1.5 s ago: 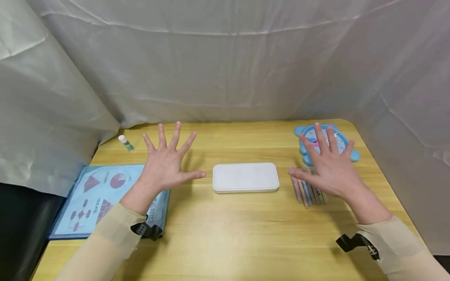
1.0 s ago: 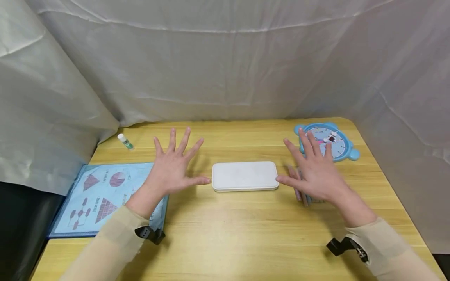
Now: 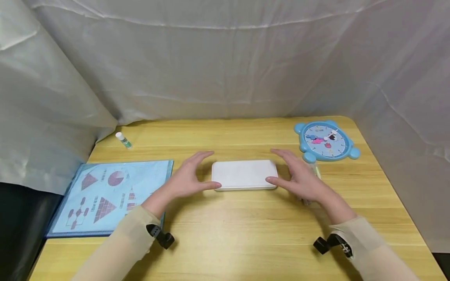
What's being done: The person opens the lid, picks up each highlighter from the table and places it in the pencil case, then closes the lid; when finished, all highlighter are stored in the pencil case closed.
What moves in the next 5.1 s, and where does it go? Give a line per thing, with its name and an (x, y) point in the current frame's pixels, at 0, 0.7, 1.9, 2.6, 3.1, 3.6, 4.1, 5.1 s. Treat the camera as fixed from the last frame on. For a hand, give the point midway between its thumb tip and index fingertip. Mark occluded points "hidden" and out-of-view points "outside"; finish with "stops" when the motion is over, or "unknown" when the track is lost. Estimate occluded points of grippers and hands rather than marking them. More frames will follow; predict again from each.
white pencil case: (245, 175) (243, 175) (242, 175) (244, 174) (245, 171) (245, 168) stops
right hand: (270, 164) (256, 171) (256, 174) (260, 164) (264, 151) (268, 143) (270, 138) (269, 137)

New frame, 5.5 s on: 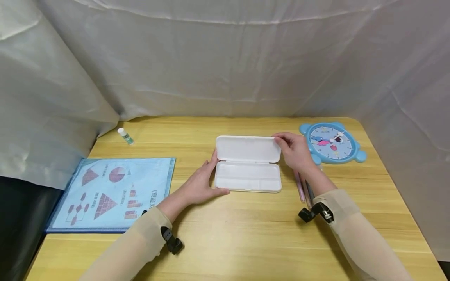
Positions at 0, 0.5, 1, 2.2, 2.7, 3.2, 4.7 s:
right hand: (275, 138) (275, 139) (275, 138) (279, 138) (289, 143) (298, 155) (297, 186)

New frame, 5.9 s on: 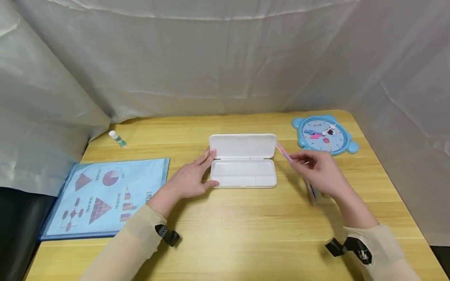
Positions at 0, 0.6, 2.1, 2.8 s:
pink highlighter: (288, 157) (258, 158) (235, 172) (236, 171)
right hand: (290, 161) (260, 160) (239, 168) (266, 164)

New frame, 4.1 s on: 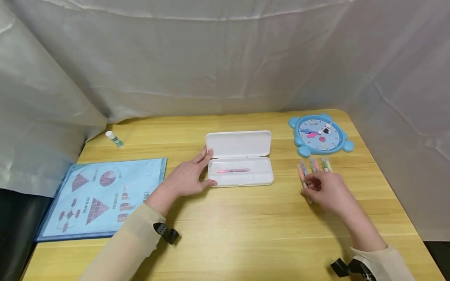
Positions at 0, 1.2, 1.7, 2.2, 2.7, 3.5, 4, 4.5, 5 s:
orange highlighter: (304, 181) (291, 159) (277, 151) (257, 153) (238, 161) (233, 168) stops
right hand: (304, 187) (297, 166) (282, 154) (262, 154) (244, 161) (240, 167) (252, 162) (284, 162) (305, 173)

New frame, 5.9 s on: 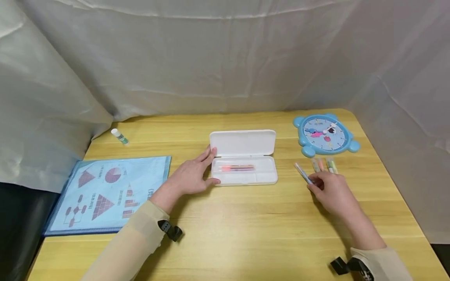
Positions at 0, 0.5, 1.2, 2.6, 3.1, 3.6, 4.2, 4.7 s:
blue highlighter: (307, 177) (307, 169) (287, 156) (239, 160) stops
right hand: (308, 183) (310, 172) (291, 157) (243, 160) (240, 163) (241, 163) (256, 160) (295, 157)

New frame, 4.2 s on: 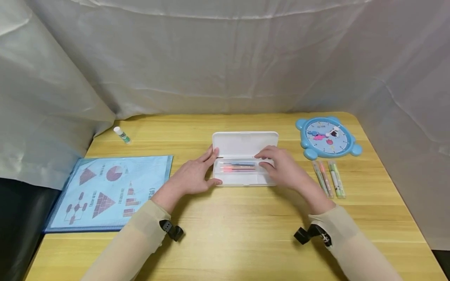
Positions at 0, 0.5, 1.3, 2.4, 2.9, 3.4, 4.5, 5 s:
gray-green highlighter: (321, 180) (321, 179) (320, 178) (308, 172) (296, 158) (276, 155) (238, 161) (237, 161)
right hand: (259, 161) (298, 159) (319, 179) (312, 178) (301, 162) (281, 157) (244, 160) (243, 161)

